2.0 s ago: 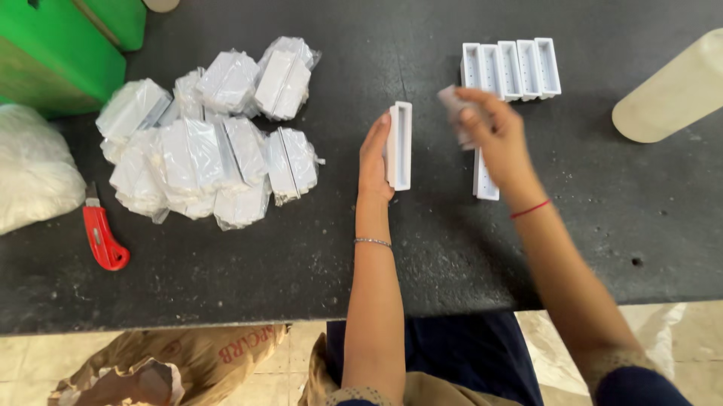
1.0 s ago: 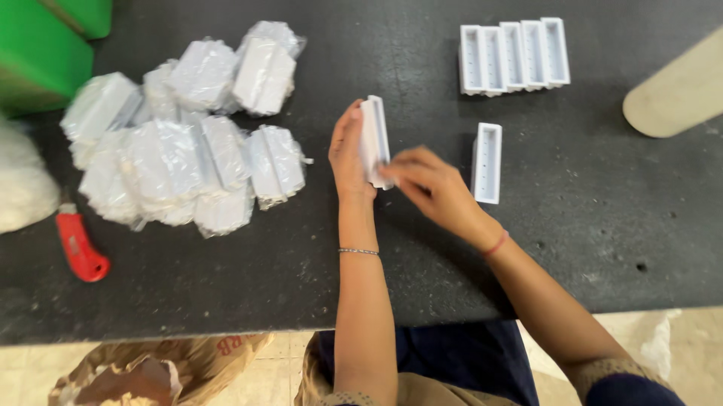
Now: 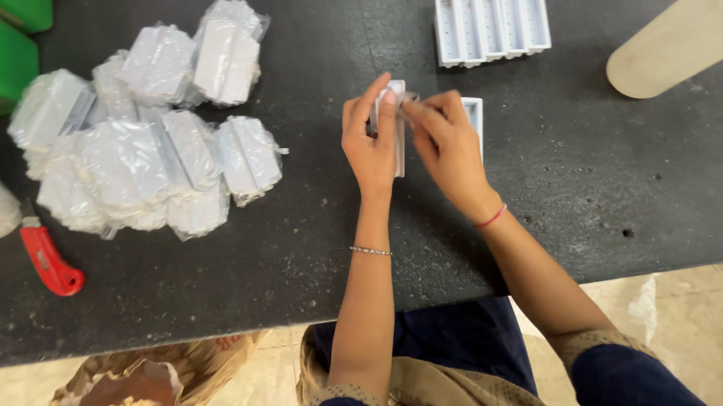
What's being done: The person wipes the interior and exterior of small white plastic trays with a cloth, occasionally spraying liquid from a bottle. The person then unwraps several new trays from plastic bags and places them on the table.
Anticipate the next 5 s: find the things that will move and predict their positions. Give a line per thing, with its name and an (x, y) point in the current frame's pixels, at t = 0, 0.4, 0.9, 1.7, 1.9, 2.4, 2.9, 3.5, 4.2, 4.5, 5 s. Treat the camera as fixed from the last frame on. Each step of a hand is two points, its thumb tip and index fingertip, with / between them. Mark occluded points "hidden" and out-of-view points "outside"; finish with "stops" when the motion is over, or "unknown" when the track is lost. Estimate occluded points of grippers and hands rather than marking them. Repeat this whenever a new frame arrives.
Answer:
white plastic tray: (394, 127) (330, 124) (381, 123) (367, 112) (332, 121) (317, 128) (339, 147) (360, 145) (405, 163) (402, 146) (430, 43)
small grey cloth: (407, 108) (393, 166) (421, 111) (390, 146) (377, 178) (338, 275) (604, 77) (606, 79) (645, 98) (654, 90) (647, 81)
left hand: (388, 97)/(384, 79) (288, 106)/(300, 90) (370, 103)/(389, 95) (349, 89)/(367, 80) (309, 100)/(326, 83) (280, 116)/(303, 97) (301, 124)/(328, 110) (329, 117)/(353, 104) (405, 146)/(359, 115) (435, 196)/(393, 139) (462, 87)/(439, 38)
right hand: (417, 127)/(407, 103) (406, 171)/(384, 157) (426, 111)/(422, 90) (381, 143)/(374, 126) (372, 181)/(357, 166) (354, 296)/(317, 216) (591, 83)/(680, 26) (599, 81)/(631, 53) (646, 95)/(664, 73) (654, 91)/(671, 68) (648, 82)/(663, 61)

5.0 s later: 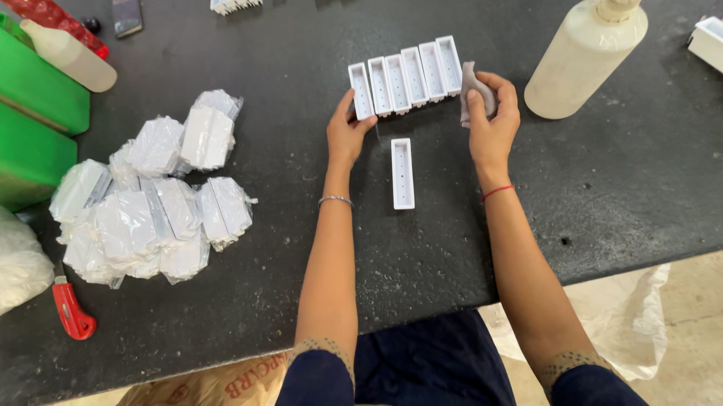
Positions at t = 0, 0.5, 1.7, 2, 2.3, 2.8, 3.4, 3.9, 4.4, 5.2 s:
white plastic tray: (360, 91) (349, 78) stops
white plastic tray: (402, 174) (402, 174) (359, 162) (362, 164) (318, 152) (303, 151) (325, 154) (296, 152) (278, 136) (273, 160)
small grey cloth: (476, 92) (478, 93) (356, 139) (340, 137) (305, 221) (333, 182) (327, 149) (248, 147) (304, 186) (223, 184)
left hand: (375, 118)/(352, 88) (386, 157)/(367, 156) (334, 146)/(360, 146) (335, 150)/(355, 142) (288, 142)/(313, 135) (270, 145)/(291, 131) (291, 140)/(305, 128) (249, 140)/(267, 127) (222, 130)/(234, 119) (210, 152)/(224, 128)
right hand: (475, 93)/(481, 77) (479, 91)/(483, 80) (359, 142)/(350, 122) (353, 150)/(337, 134) (327, 223)/(303, 222) (334, 183)/(324, 173) (327, 149)/(318, 133) (249, 144)/(231, 135) (300, 184)/(297, 172) (229, 187)/(214, 180)

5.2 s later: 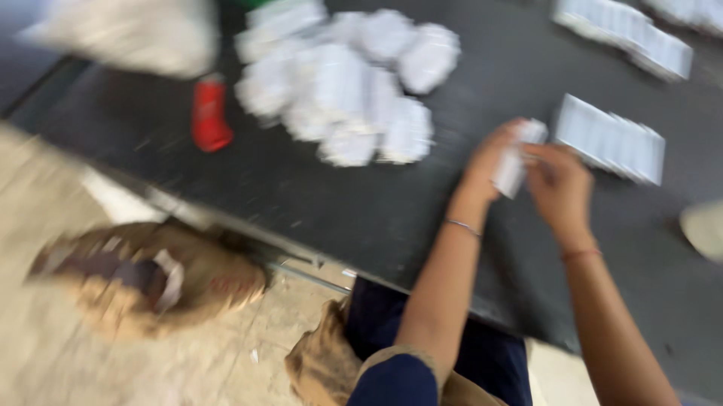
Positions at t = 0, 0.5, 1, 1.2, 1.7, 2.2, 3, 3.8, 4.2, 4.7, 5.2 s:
white plastic tray: (519, 158) (514, 154) (509, 151) (515, 150) (521, 144) (524, 155) (549, 177) (552, 175) (539, 152) (550, 156) (531, 156)
small grey cloth: (533, 160) (529, 215) (554, 215) (553, 212) (556, 204) (618, 162) (612, 146) (597, 156) (582, 178) (564, 130) (533, 220)
left hand: (518, 124)/(530, 112) (511, 128)/(521, 119) (504, 124)/(512, 116) (504, 124)/(512, 118) (515, 120)/(521, 112) (521, 129)/(530, 125) (563, 150)/(564, 151) (567, 149)/(568, 144) (546, 126)/(543, 118) (555, 132)/(556, 124) (529, 131)/(529, 125)
right hand: (532, 165)/(530, 153) (535, 224)/(526, 207) (555, 213)/(551, 200) (560, 215)/(559, 202) (557, 203)/(557, 189) (617, 157)/(623, 142) (615, 170)/(618, 150) (602, 172)/(603, 156) (588, 183)/(580, 167) (561, 147)/(569, 128) (536, 225)/(533, 213)

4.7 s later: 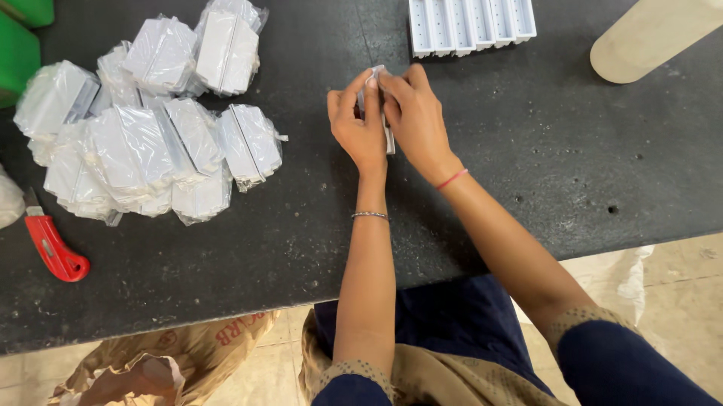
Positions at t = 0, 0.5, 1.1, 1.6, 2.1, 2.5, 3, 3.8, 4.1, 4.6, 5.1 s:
white plastic tray: (383, 111) (370, 117) (363, 112) (365, 108) (362, 110) (361, 112) (361, 111) (372, 115) (360, 114) (368, 118) (355, 117)
small grey cloth: (378, 77) (399, 189) (421, 140) (377, 145) (374, 159) (367, 148) (367, 145) (371, 96) (369, 164) (370, 108) (364, 151)
left hand: (372, 83)/(368, 73) (350, 94)/(348, 85) (344, 92)/(359, 79) (340, 84)/(349, 68) (337, 87)/(346, 72) (335, 90)/(344, 74) (336, 90)/(347, 74) (350, 92)/(362, 76) (336, 94)/(348, 77) (343, 94)/(357, 78) (328, 96)/(339, 77)
right hand: (387, 96)/(381, 72) (404, 194)/(396, 182) (422, 140)/(414, 117) (385, 155)/(367, 137) (378, 162)/(370, 150) (374, 155)/(364, 143) (375, 159)/(367, 146) (380, 104)/(374, 91) (377, 174)/(368, 162) (380, 116)/(370, 104) (370, 160)/(361, 148)

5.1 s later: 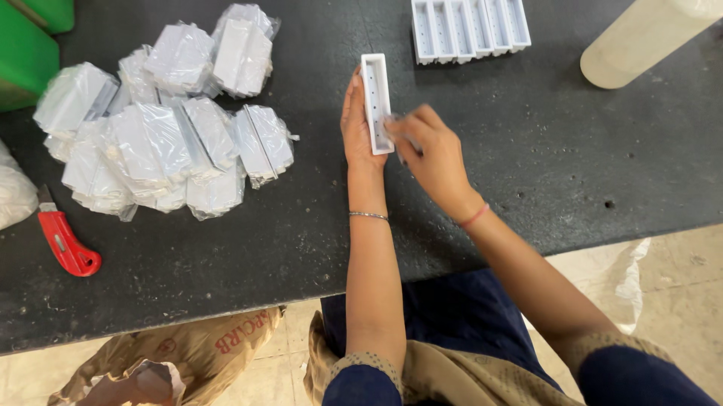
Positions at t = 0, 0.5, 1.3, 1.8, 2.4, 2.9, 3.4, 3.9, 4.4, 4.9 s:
small grey cloth: (392, 127) (394, 129) (387, 136) (396, 103) (431, 177) (410, 145) (414, 152) (413, 155) (416, 125) (414, 58)
left hand: (354, 83)/(363, 66) (357, 80)/(365, 68) (349, 83)/(358, 68) (364, 83)/(374, 70) (352, 85)/(359, 69) (351, 79)/(356, 67) (358, 79)/(365, 67) (355, 77)/(363, 64) (360, 78)/(368, 65) (371, 76)/(379, 65)
right hand: (398, 136)/(389, 124) (397, 141)/(391, 131) (392, 146)/(385, 135) (402, 115)/(391, 100) (425, 175)/(423, 165) (399, 140)/(395, 134) (401, 143)/(399, 138) (402, 148)/(399, 143) (401, 116)/(402, 113) (404, 55)/(404, 51)

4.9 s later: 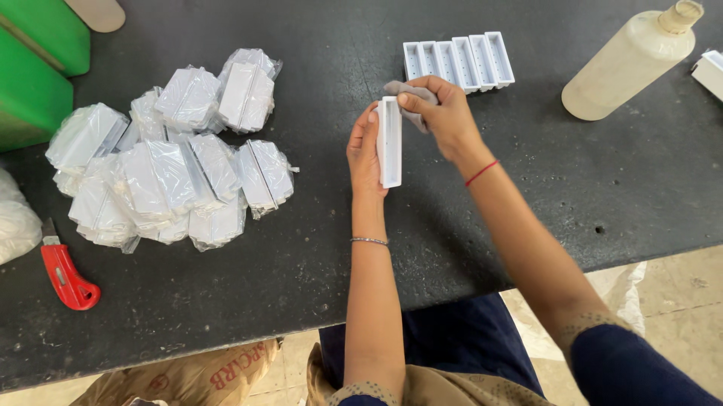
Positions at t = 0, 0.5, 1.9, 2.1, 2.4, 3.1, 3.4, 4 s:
white plastic tray: (390, 141) (393, 149) (376, 140) (367, 140) (362, 141) (345, 140) (354, 140) (355, 139)
small grey cloth: (411, 99) (406, 97) (380, 203) (407, 210) (389, 195) (379, 173) (370, 157) (384, 181)
left hand: (372, 115)/(379, 105) (380, 118)/(386, 109) (356, 118)/(365, 105) (342, 120)/(357, 110) (332, 120)/(353, 119) (313, 130)/(328, 118) (324, 122)/(339, 114) (328, 122)/(340, 117)
right hand: (402, 97)/(402, 93) (397, 107)/(393, 91) (403, 209)/(380, 203) (415, 214)/(400, 199) (395, 203)/(385, 181) (388, 190)/(373, 171) (384, 166)/(364, 150) (392, 185)/(376, 173)

